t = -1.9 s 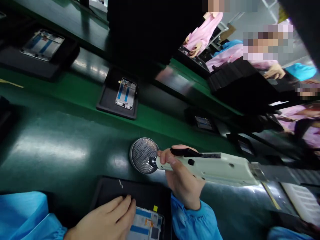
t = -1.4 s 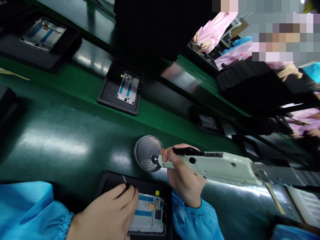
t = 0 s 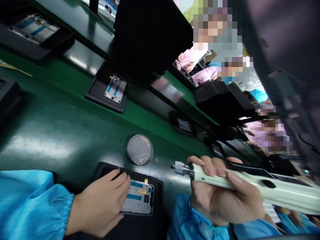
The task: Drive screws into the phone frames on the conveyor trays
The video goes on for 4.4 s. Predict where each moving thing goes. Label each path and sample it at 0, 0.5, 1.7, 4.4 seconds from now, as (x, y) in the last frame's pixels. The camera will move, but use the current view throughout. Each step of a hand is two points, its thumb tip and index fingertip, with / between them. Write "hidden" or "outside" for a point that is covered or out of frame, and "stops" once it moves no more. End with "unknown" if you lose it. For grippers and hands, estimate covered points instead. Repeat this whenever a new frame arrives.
white electric screwdriver: (260, 187) (219, 193) (194, 195) (268, 205)
phone frame with blue strips: (133, 197) (133, 197) (133, 197) (151, 224)
left hand: (127, 215)/(130, 186) (126, 213)/(130, 184) (127, 214)/(130, 186) (144, 239)/(150, 222)
right hand: (228, 170)/(231, 161) (181, 178)/(184, 167) (156, 181)/(161, 174) (235, 185)/(232, 173)

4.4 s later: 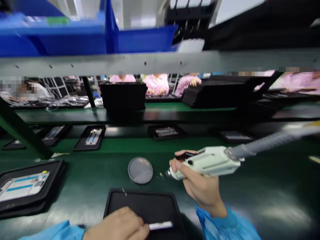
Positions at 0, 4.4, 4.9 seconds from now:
white electric screwdriver: (206, 163) hidden (208, 145)
phone frame with blue strips: (150, 227) (111, 135) (111, 135)
black foam tray: (166, 133) (148, 135) (140, 187)
phone frame with blue strips: (166, 131) (148, 133) (134, 194)
left hand: (143, 239)/(150, 227) (139, 145)/(137, 140) (109, 206)/(110, 197)

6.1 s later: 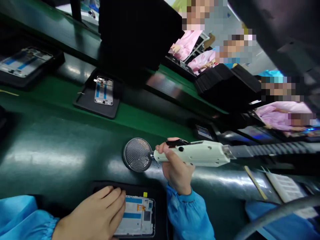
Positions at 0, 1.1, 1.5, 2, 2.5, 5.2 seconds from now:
white electric screwdriver: (194, 153) (222, 179) (193, 222) (187, 213) (185, 217) (198, 147)
right hand: (165, 146)/(171, 140) (178, 163)/(182, 154) (154, 204)/(156, 190) (153, 198)/(153, 185) (150, 198)/(151, 193) (185, 146)/(188, 140)

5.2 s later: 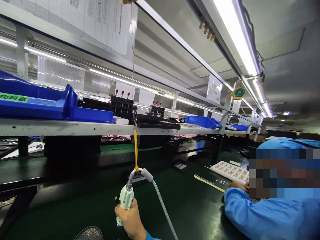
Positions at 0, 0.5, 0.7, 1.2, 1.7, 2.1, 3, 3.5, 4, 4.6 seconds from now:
white electric screwdriver: (125, 201) (125, 203) (125, 204) (130, 200) (130, 200) (130, 200) (152, 186) (151, 186) (138, 187) (144, 186)
black foam tray: outside outside outside outside outside outside outside (74, 192) (70, 199) (70, 199)
phone frame with blue strips: hidden hidden hidden outside outside outside outside (71, 185) (62, 201) (62, 201)
right hand: (115, 208)/(118, 201) (116, 210)/(117, 201) (116, 209)/(117, 203) (118, 210)/(118, 204) (118, 210)/(118, 204) (118, 210)/(118, 205) (139, 189)/(143, 189) (140, 187)/(143, 188) (132, 191)/(134, 186) (136, 189)/(139, 188)

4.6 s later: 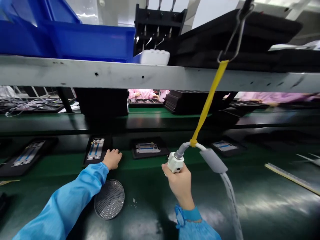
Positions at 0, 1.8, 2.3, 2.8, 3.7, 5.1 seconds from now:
white electric screwdriver: (175, 163) hidden hidden (167, 181) (141, 193) (119, 186)

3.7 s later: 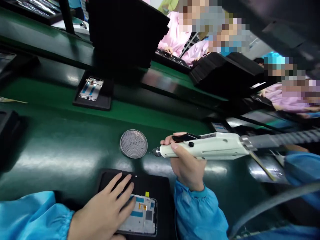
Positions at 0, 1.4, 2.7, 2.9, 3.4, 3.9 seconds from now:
white electric screwdriver: (205, 147) (167, 135) (162, 162) (162, 164) (161, 165) (236, 169)
phone frame with blue strips: (135, 215) (135, 215) (135, 215) (135, 215) (135, 215) (141, 190)
left hand: outside/(138, 199) (129, 202)/(129, 177) (129, 199)/(129, 176) (129, 199)/(129, 177) (131, 200)/(128, 177) (128, 199)/(137, 188)
right hand: (172, 142)/(177, 136) (148, 134)/(152, 128) (140, 160)/(140, 152) (140, 161)/(140, 153) (138, 162)/(139, 157) (202, 153)/(213, 146)

